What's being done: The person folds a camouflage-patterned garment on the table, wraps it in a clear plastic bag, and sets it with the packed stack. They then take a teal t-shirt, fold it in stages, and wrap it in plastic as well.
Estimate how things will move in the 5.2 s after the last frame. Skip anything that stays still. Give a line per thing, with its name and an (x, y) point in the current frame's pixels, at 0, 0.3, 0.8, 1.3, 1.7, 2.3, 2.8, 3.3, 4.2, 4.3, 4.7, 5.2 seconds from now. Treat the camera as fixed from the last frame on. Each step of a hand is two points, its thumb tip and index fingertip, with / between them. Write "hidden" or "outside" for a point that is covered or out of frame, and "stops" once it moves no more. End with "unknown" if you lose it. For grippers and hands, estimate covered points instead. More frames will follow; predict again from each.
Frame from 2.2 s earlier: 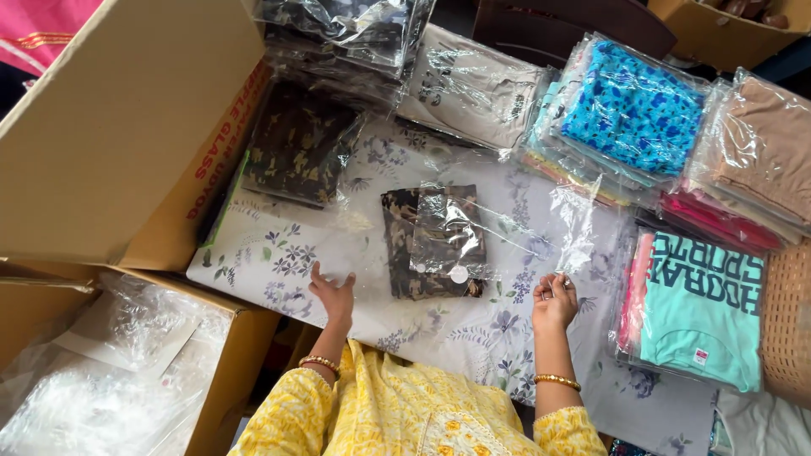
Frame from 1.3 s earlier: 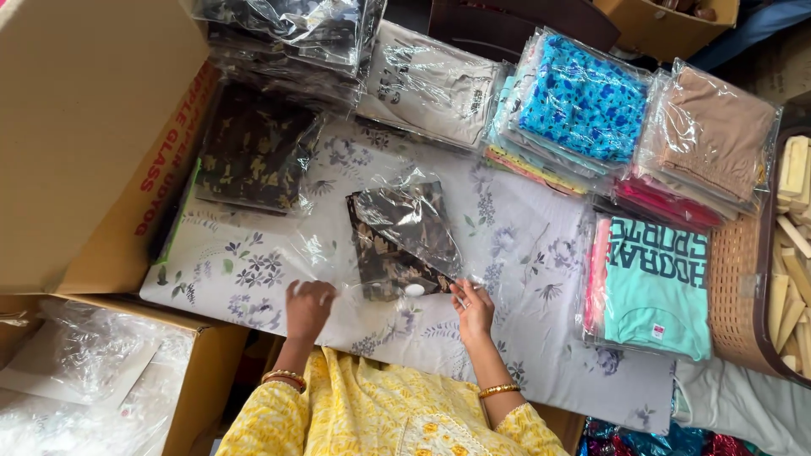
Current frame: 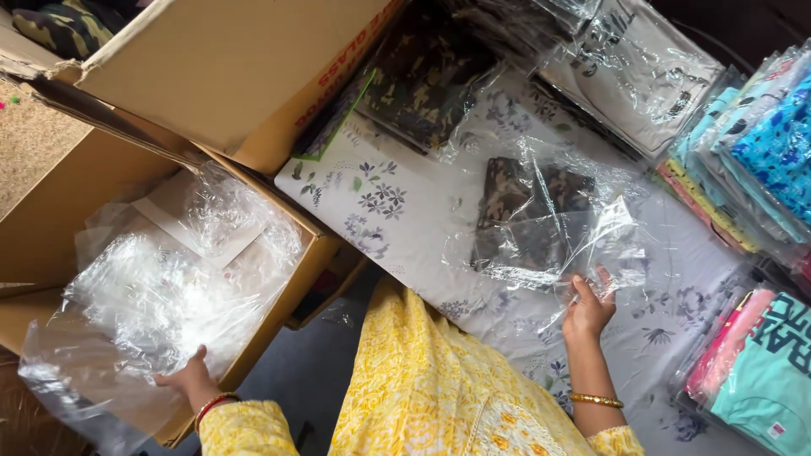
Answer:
large clear plastic bag: (558, 215) (549, 207) (546, 203) (466, 183) (688, 170) outside (487, 199) (220, 262) (154, 326) (152, 317) hidden hidden
clear plastic bag: (95, 380) (101, 363) (58, 346) (248, 258) (506, 207) (498, 136) (431, 195) (553, 240) (556, 238) (552, 241) (525, 232) (489, 249)
left hand: (204, 344)/(151, 365) (177, 331)/(144, 342) (118, 307)/(109, 314) (273, 319)/(262, 309) (581, 288)/(592, 283) (498, 178)/(523, 155) (443, 265)/(415, 212) (189, 307)/(186, 303) (206, 257)/(173, 254) (253, 264)/(227, 258) (427, 244)/(434, 230) (493, 274)/(502, 230)
right hand: (575, 278)/(597, 264) (563, 270)/(585, 256) (561, 261)/(586, 241) (458, 268)/(477, 238) (631, 265)/(677, 254) (801, 389)/outside (442, 279)/(428, 253) (578, 270)/(599, 250) (607, 286)/(615, 280) (610, 285)/(615, 276) (637, 232)/(649, 221) (557, 258)/(567, 254)

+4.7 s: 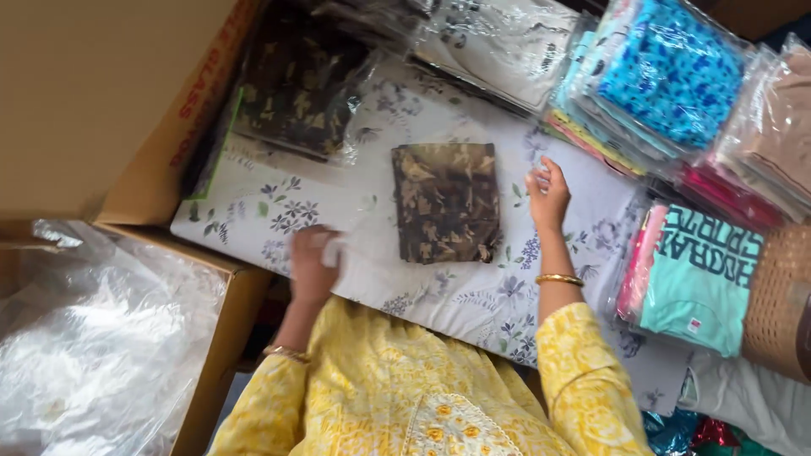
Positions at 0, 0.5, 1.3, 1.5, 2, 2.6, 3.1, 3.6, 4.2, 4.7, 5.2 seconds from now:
brown camouflage garment: (446, 203) (447, 190) (480, 211) (484, 211) (488, 211) (516, 205) (582, 237) (503, 269) (510, 288) (507, 275) (483, 268)
clear plastic bag: (431, 209) (403, 235) (383, 230) (404, 227) (418, 210) (418, 205) (429, 173) (421, 159) (442, 166) (454, 176) (471, 195)
left hand: (337, 251)/(338, 236) (413, 258)/(409, 213) (395, 247)/(406, 233) (400, 246)/(414, 206) (396, 247)/(419, 206) (397, 259)/(416, 214) (448, 194)/(448, 188) (446, 229)/(451, 216) (454, 229)/(479, 219) (471, 232)/(484, 223) (484, 255)/(512, 234)
right hand: (531, 179)/(539, 165) (469, 223)/(478, 215) (498, 252)/(499, 225) (456, 277)/(489, 234) (471, 274)/(489, 230) (518, 253)/(535, 207) (571, 289)/(597, 242) (520, 310)/(519, 265) (529, 323)/(520, 279) (519, 303)/(513, 262) (487, 291)/(489, 266)

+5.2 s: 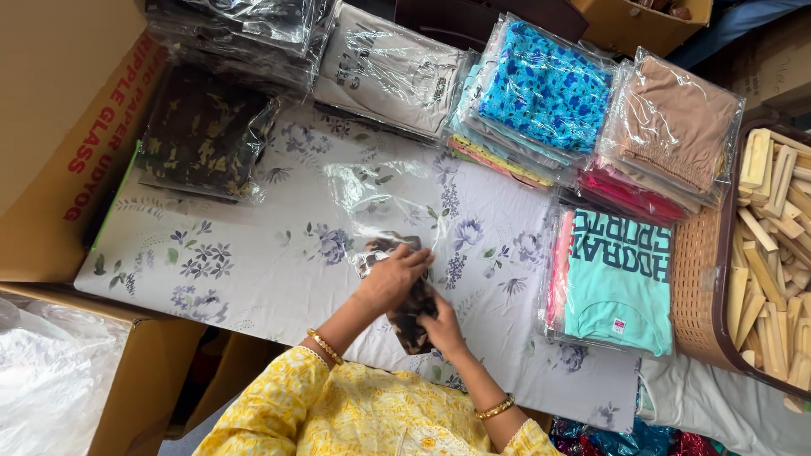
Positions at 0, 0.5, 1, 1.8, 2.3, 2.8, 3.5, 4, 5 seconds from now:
brown camouflage garment: (403, 289) (431, 250) (428, 256) (434, 265) (433, 264) (437, 261) (423, 260) (423, 231) (420, 234)
clear plastic bag: (387, 222) (426, 234) (421, 243) stops
left hand: (407, 277)/(430, 253) (434, 320)/(460, 300) (425, 326)/(435, 300) (388, 300)/(383, 281) (388, 301)/(383, 283) (386, 300)/(382, 284) (386, 314)/(380, 307) (390, 323)/(388, 331) (378, 330)/(374, 335)
right hand: (424, 313)/(425, 288) (431, 297)/(439, 282) (427, 310)/(442, 270) (396, 293)/(399, 272) (391, 278)/(401, 247) (433, 258)/(436, 248) (409, 310)/(413, 278) (422, 283)/(427, 252) (439, 316)/(448, 287)

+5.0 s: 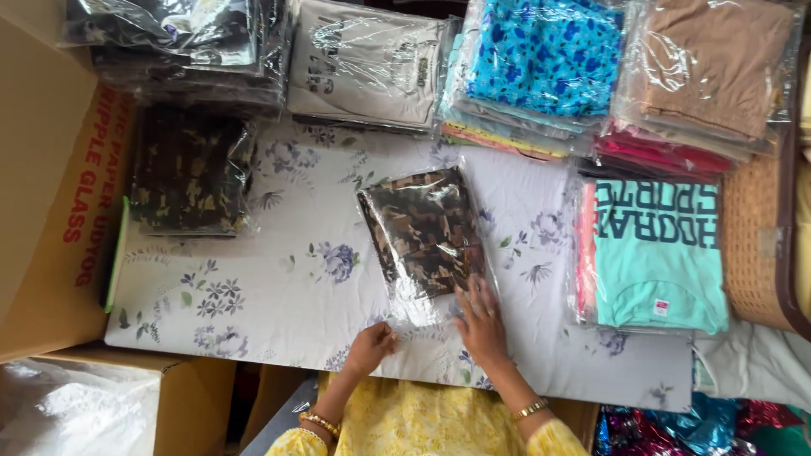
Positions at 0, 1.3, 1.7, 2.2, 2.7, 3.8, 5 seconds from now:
brown camouflage garment: (422, 234) (428, 232) (426, 233) (423, 227) (419, 222) (429, 236) (189, 229)
clear plastic bag: (424, 244) (428, 234) (426, 235) (423, 229) (419, 224) (429, 236) (189, 229)
left hand: (395, 335)/(391, 340) (383, 291)/(376, 291) (387, 301)/(391, 277) (410, 296)/(434, 271) (414, 284)/(426, 249) (414, 287)/(408, 286) (233, 297)/(220, 297)
right hand: (453, 317)/(458, 286) (493, 280)/(494, 286) (489, 279)/(494, 286) (470, 286)/(474, 277) (436, 278)/(433, 267) (454, 288)/(459, 284) (245, 217)/(215, 170)

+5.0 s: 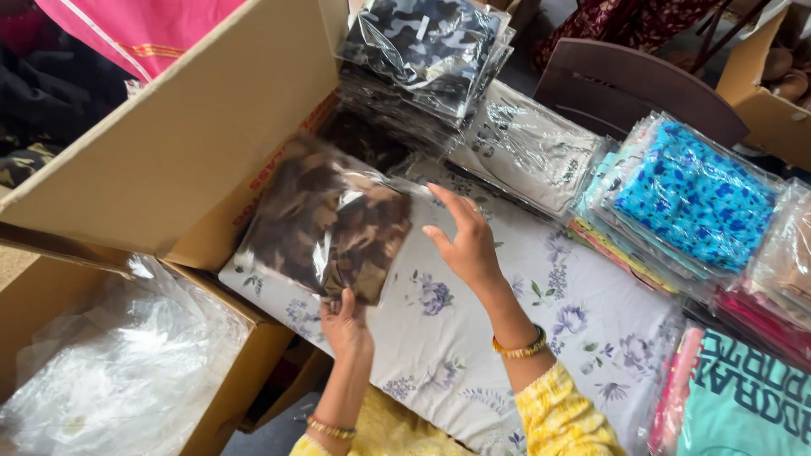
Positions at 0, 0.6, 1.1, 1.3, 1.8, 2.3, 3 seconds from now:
brown camouflage garment: (329, 222) (352, 239) (349, 211) (348, 204) (350, 191) (348, 177) (359, 172)
clear plastic bag: (329, 222) (355, 240) (352, 211) (350, 204) (353, 191) (350, 177) (361, 173)
left hand: (351, 291)/(340, 287) (393, 251)/(388, 247) (398, 200)/(401, 205) (396, 182)/(403, 188) (352, 262)/(353, 261) (340, 204)/(316, 222) (346, 198)/(325, 198)
right hand: (429, 232)/(435, 191) (506, 347)/(519, 315) (474, 334)/(478, 307) (470, 330)/(472, 304) (469, 336)/(470, 315) (451, 330)/(450, 311) (418, 185)/(422, 162)

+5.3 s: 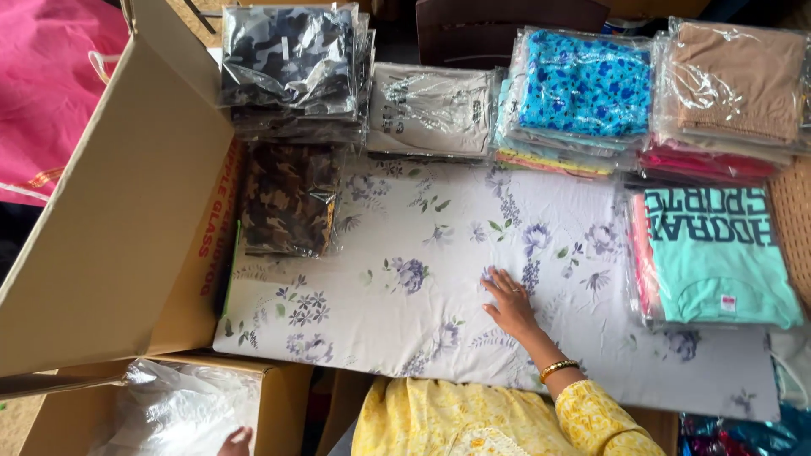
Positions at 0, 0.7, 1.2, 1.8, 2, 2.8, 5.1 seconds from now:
clear plastic bag: hidden hidden hidden (196, 423) (183, 426) (301, 301) hidden
right hand: (484, 306)/(482, 281) (483, 315)/(485, 287) (483, 317)/(485, 290) (482, 318)/(483, 290) (482, 315)/(482, 287) (482, 317)/(479, 288) (450, 306)/(465, 278)

